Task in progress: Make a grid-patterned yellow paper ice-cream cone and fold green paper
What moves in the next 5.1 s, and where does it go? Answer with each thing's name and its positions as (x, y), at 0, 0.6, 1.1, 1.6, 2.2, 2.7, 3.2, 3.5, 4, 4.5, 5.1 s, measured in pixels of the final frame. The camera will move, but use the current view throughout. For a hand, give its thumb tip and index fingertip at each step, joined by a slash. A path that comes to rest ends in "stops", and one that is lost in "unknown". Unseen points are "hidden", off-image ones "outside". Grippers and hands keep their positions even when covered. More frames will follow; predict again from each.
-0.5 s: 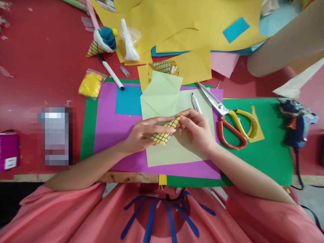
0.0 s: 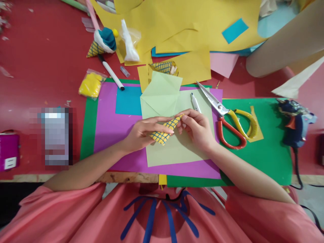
yellow grid-patterned paper cone: (166, 132) (167, 131) (167, 130) (165, 130) (157, 109) (161, 111) (164, 112) (175, 121) (175, 119) (174, 119) (165, 114)
dark blue hot glue gun: (296, 123) (296, 123) (296, 123) (296, 123) (296, 123) (296, 123) (296, 123) (296, 123) (296, 123) outside (219, 106)
left hand: (163, 136)/(173, 133) (163, 137)/(169, 139) (165, 136)/(170, 137) (163, 134)/(169, 136) (144, 111)/(155, 98) (166, 133)/(152, 96) (169, 133)/(157, 102) (167, 132)/(161, 121) (167, 130)/(166, 134) (168, 127)/(165, 134) (163, 118)/(157, 124)
right hand: (181, 115)/(177, 118) (182, 115)/(178, 119) (182, 114)/(177, 116) (181, 114)/(178, 118) (176, 121)/(179, 126) (163, 135)/(168, 138) (164, 135)/(168, 137) (173, 124)/(178, 135) (298, 121)/(304, 110) (297, 124)/(303, 131) (213, 122)/(212, 124)

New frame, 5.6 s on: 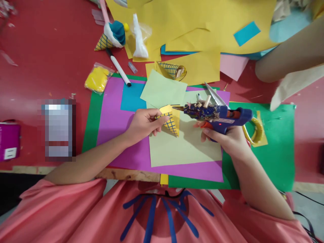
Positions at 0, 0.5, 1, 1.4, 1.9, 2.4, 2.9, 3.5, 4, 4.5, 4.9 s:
yellow grid-patterned paper cone: (171, 120) (171, 120) (171, 120) (170, 118) (167, 113) (164, 109) (162, 107) (163, 108) (161, 105) stops
dark blue hot glue gun: (217, 117) (213, 120) (213, 120) (211, 121) (210, 122) (210, 123) (215, 122) (212, 122) (210, 122) (216, 123) (213, 121)
left hand: (170, 118)/(160, 127) (168, 116)/(160, 126) (167, 116)/(160, 126) (165, 114)/(159, 125) (161, 110)/(156, 120) (158, 104)/(152, 116) (155, 101)/(151, 114) (159, 104)/(152, 115) (153, 100)/(148, 112) (150, 96)/(146, 110) (152, 98)/(147, 112)
right hand: (202, 129)/(200, 127) (200, 129)/(203, 131) (201, 128)/(204, 132) (200, 129)/(204, 134) (200, 130)/(204, 136) (200, 131)/(204, 136) (200, 130)/(203, 130) (198, 132)/(201, 132) (199, 131)/(200, 133) (199, 131)/(204, 129) (199, 130)/(204, 131)

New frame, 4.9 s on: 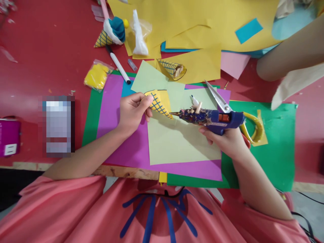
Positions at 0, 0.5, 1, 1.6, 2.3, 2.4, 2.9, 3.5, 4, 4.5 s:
dark blue hot glue gun: (213, 119) (210, 120) (217, 120) (213, 121) (213, 121) (213, 121) (216, 120) (212, 121) (299, 111) (312, 144)
left hand: (151, 95)/(147, 110) (150, 94)/(145, 108) (149, 93)/(145, 107) (149, 93)/(144, 107) (148, 92)/(143, 107) (148, 92)/(143, 107) (148, 93)/(143, 107) (148, 93)/(144, 107) (152, 97)/(146, 109) (155, 104)/(154, 111)
right hand: (198, 128)/(203, 130) (198, 129)/(202, 133) (200, 129)/(203, 128) (200, 129)/(206, 134) (201, 128)/(211, 135) (202, 128)/(212, 135) (202, 128)/(204, 130) (199, 128)/(203, 131) (282, 120)/(281, 119) (305, 137)/(258, 128)

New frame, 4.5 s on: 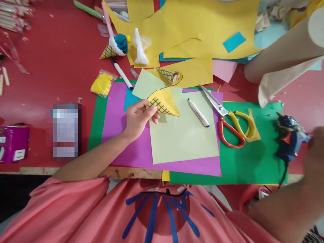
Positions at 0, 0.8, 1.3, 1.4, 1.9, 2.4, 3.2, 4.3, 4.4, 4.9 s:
yellow grid-patterned paper cone: (164, 103) (177, 104) (178, 105) (177, 105) (171, 116) (174, 114) (174, 111) (174, 115) (174, 116) (175, 120)
left hand: (156, 106)/(155, 113) (172, 131)/(182, 115) (170, 129)/(177, 117) (164, 123)/(165, 104) (162, 114)/(166, 104) (164, 119)/(171, 105) (165, 120)/(170, 102) (166, 126)/(177, 110) (167, 127)/(177, 111) (167, 131)/(176, 118)
right hand: (285, 128)/(248, 125) (177, 117)/(173, 119) (178, 117)/(174, 119) (177, 117)/(174, 119) (170, 126)/(168, 124) (175, 123)/(178, 105) (179, 120)/(178, 106) (181, 122)/(177, 108) (181, 122)/(178, 107) (182, 117)/(184, 104)

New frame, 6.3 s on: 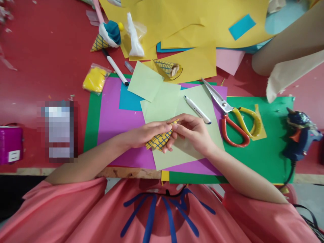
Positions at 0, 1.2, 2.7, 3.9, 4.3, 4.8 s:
yellow grid-patterned paper cone: (161, 138) (162, 143) (161, 140) (161, 143) (160, 144) (171, 111)
left hand: (174, 125)/(175, 138) (177, 136)/(175, 143) (174, 129)/(173, 137) (176, 131)/(174, 142) (175, 130)/(173, 141) (151, 111)/(152, 110)
right hand: (172, 126)/(170, 125) (176, 126)/(177, 130) (174, 120)/(176, 126) (172, 126)/(179, 129) (171, 124)/(177, 129) (194, 104)/(195, 112)

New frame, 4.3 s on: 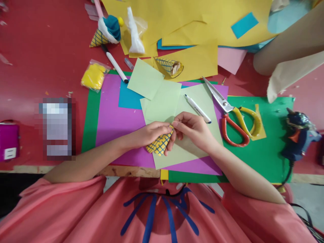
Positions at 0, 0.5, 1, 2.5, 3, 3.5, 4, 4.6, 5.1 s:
yellow grid-patterned paper cone: (160, 142) (171, 110) (166, 115) (168, 135) (169, 133) (169, 133) (172, 118) (175, 119) (178, 123)
left hand: (175, 129)/(173, 140) (152, 109)/(153, 108) (163, 115)/(165, 118) (170, 129)/(167, 134) (170, 127)/(160, 133) (169, 130)/(163, 132) (166, 120)/(167, 105) (169, 126)/(176, 112) (171, 136)/(180, 116)
right hand: (172, 123)/(177, 128) (195, 103)/(196, 111) (175, 120)/(177, 117) (169, 134)/(172, 132) (170, 134)/(176, 133) (169, 132)/(174, 132) (177, 119)/(175, 119) (173, 127)/(170, 124) (174, 135)/(170, 132)

